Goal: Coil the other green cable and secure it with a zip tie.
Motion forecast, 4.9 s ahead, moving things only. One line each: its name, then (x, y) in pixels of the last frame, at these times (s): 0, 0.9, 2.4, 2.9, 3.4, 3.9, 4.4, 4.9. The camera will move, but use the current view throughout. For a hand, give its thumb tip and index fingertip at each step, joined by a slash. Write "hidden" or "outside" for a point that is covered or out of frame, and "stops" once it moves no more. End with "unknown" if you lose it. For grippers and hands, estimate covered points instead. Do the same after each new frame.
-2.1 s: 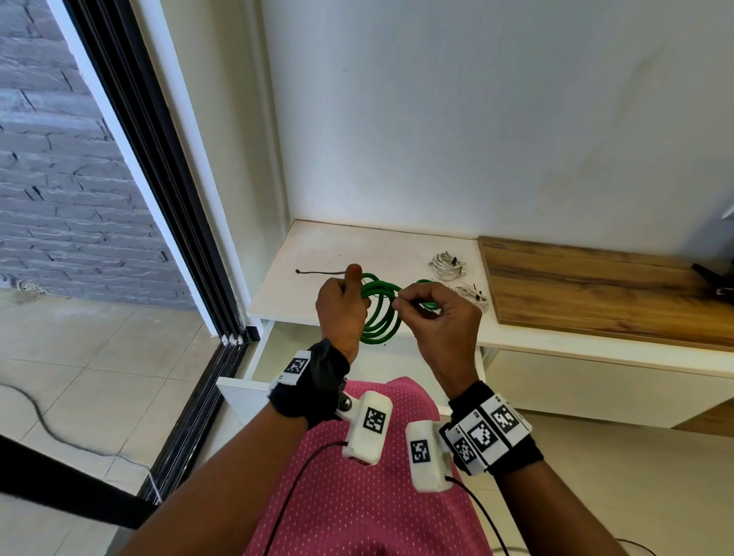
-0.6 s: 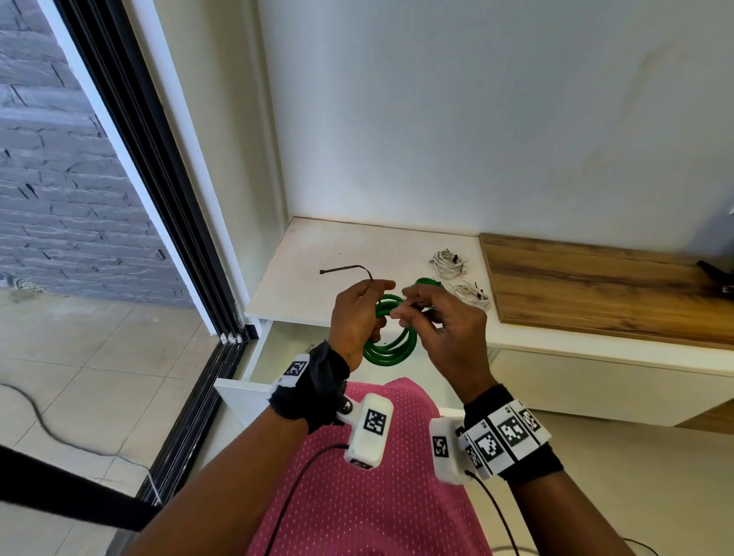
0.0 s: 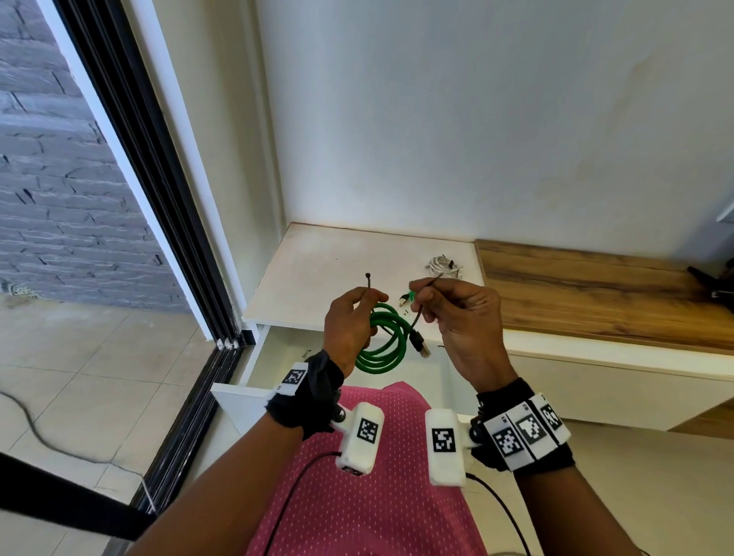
green coiled cable: (382, 339) (387, 352) (389, 349) (389, 355) (390, 350) (387, 346) stops
black zip tie: (417, 312) (416, 331) (431, 332) (428, 344) (430, 350) stops
left hand: (374, 292)/(387, 301) (390, 304)/(399, 304) (394, 300)/(403, 296) (398, 305)/(405, 305) (394, 300)/(402, 300) stops
right hand: (418, 293)/(412, 284) (401, 303)/(399, 309) (418, 290)/(414, 287) (406, 302)/(403, 297) (406, 311)/(404, 316) stops

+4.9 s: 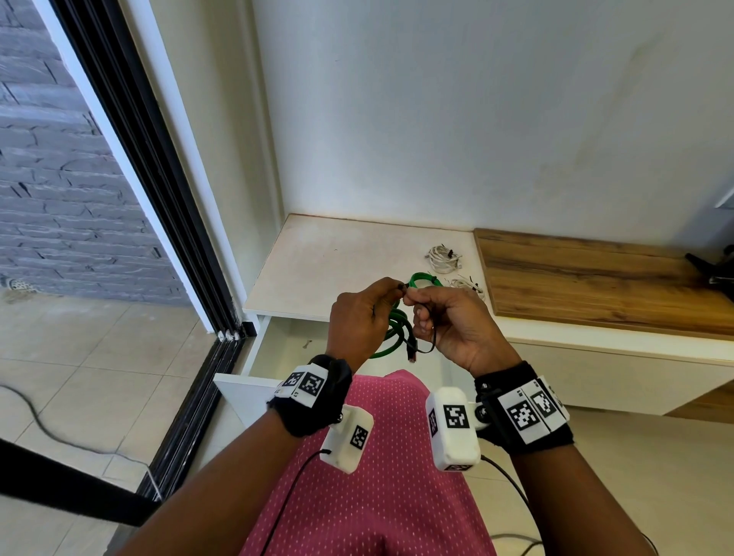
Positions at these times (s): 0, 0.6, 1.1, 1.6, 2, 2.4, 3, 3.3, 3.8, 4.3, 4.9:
green coiled cable: (388, 332) (387, 329) (391, 338) (390, 330) (396, 340) (389, 349) (387, 365) (388, 367) (358, 332) (351, 310) (381, 324)
black zip tie: (434, 332) (425, 336) (416, 334) (417, 311) (418, 304) (422, 282) (419, 292) (425, 289) (382, 297) (389, 336) (397, 356)
left hand: (392, 289)/(399, 285) (388, 292)/(401, 292) (394, 312)/(406, 309) (395, 289)/(410, 288) (405, 290)/(412, 290) (402, 300)/(413, 306) (415, 311)/(422, 331) (404, 324)/(414, 344) (351, 308)/(360, 306) (354, 294)/(351, 292) (380, 304)/(382, 296)
right hand: (410, 294)/(408, 299) (408, 293)/(405, 300) (406, 301)/(405, 298) (414, 270)/(412, 268) (409, 274)/(409, 270) (437, 243)/(440, 241) (428, 251)/(428, 248) (452, 246)/(456, 225) (415, 268)/(419, 252) (408, 310)/(406, 311) (397, 283)/(384, 311)

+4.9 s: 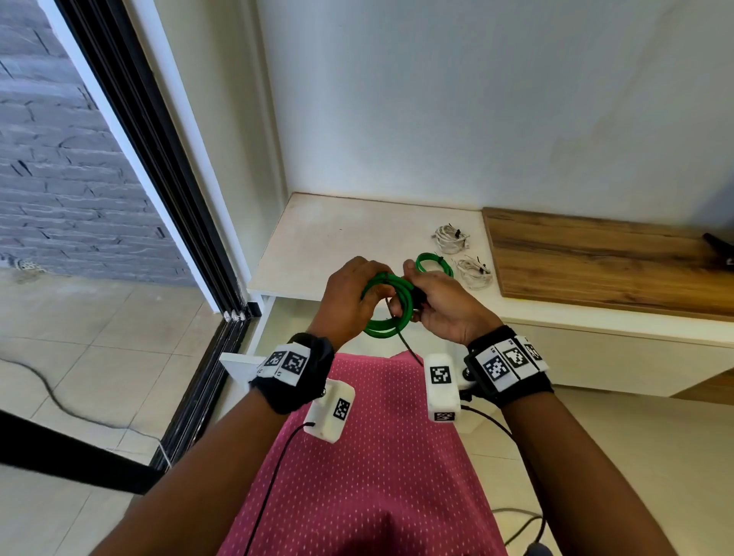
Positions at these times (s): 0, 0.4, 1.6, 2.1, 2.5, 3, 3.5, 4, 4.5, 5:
green coiled cable: (387, 305) (388, 317) (380, 324) (384, 321) (384, 324) (390, 346) (385, 341) (382, 331) (386, 336) (397, 341)
black zip tie: (403, 337) hidden (393, 305) (374, 339) (388, 298) (409, 279) (405, 297) (389, 312) (391, 336) (403, 316)
left hand: (385, 284)/(388, 276) (396, 300)/(393, 280) (377, 305)/(384, 299) (387, 304)/(390, 295) (382, 309)/(394, 292) (399, 316)/(392, 316) (398, 317)/(396, 306) (381, 306)/(387, 299) (392, 316)/(395, 304) (402, 323)/(402, 308)
right hand: (403, 263)/(390, 291) (402, 285)/(405, 273) (385, 323)/(398, 267) (424, 267)/(418, 258) (403, 314)/(389, 314) (403, 310)/(405, 300) (400, 309)/(400, 303) (388, 327)/(387, 316) (416, 299)/(402, 309) (408, 316)/(401, 315)

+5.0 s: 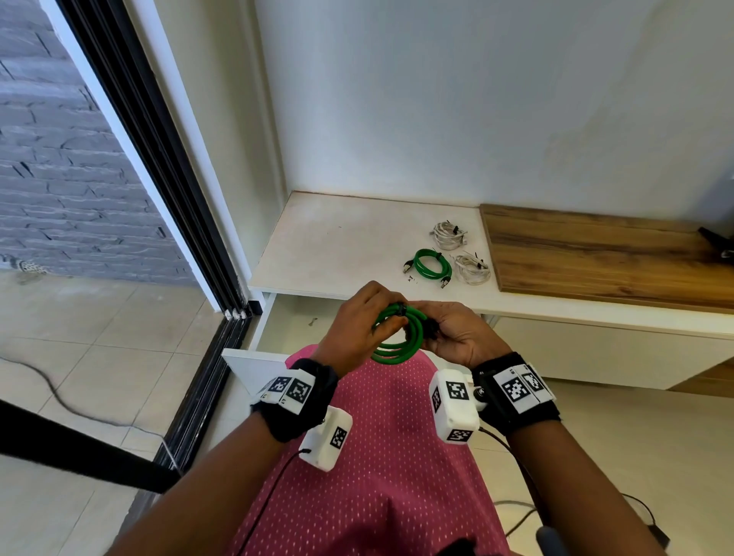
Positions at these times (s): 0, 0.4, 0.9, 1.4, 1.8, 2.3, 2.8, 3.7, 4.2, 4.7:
left hand: (400, 314)/(401, 300) (411, 319)/(403, 306) (405, 323)/(401, 311) (407, 330)/(401, 313) (405, 327)/(399, 311) (410, 333)/(404, 315) (406, 335)/(400, 314) (410, 333)/(402, 314) (407, 331)/(393, 308) (407, 324)/(394, 309)
right hand: (407, 307)/(399, 307) (410, 304)/(415, 297) (418, 308)/(409, 295) (420, 308)/(414, 303) (422, 306)/(415, 305) (419, 317)/(412, 312) (415, 320)/(418, 300) (411, 317)/(408, 287) (412, 316)/(411, 315) (415, 310)/(412, 307)

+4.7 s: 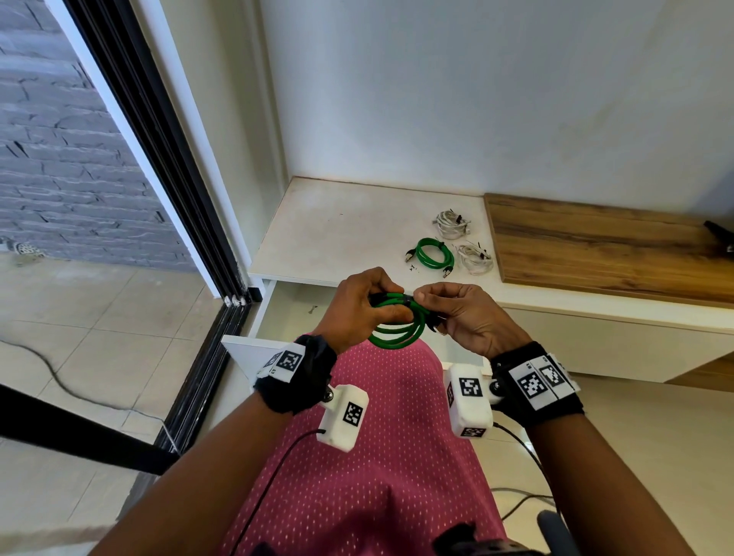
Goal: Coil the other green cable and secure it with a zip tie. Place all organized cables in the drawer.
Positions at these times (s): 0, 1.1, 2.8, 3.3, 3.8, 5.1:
green coiled cable: (397, 321) (401, 281) (386, 332) (384, 353) stops
green coiled cable: (434, 254) (434, 254) (433, 336) (426, 363) (427, 356) (427, 356)
left hand: (410, 314)/(397, 298) (390, 269)/(395, 277) (378, 332)/(369, 336) (376, 347)/(363, 361) (367, 322)/(358, 325) (453, 227)/(442, 230)
right hand: (418, 300)/(416, 297) (426, 263)/(427, 258) (448, 335)/(456, 333) (441, 356)/(447, 360) (440, 339)/(447, 345) (481, 257)/(489, 261)

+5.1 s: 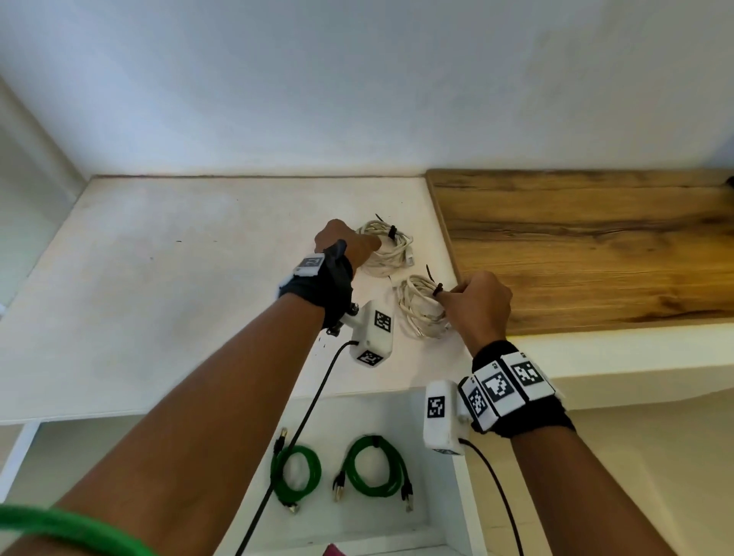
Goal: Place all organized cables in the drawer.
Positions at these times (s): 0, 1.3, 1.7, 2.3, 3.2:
white bundled cable: (384, 246) (91, 503) (154, 489) outside outside
white bundled cable: (422, 306) (171, 503) (154, 515) hidden hidden
left hand: (380, 240)/(363, 247) (147, 480)/(147, 488) (174, 444)/(154, 463) outside outside/(66, 502)
right hand: (434, 291)/(448, 295) (239, 476)/(257, 461) (232, 472)/(260, 450) outside/(343, 550) (399, 538)/(393, 497)

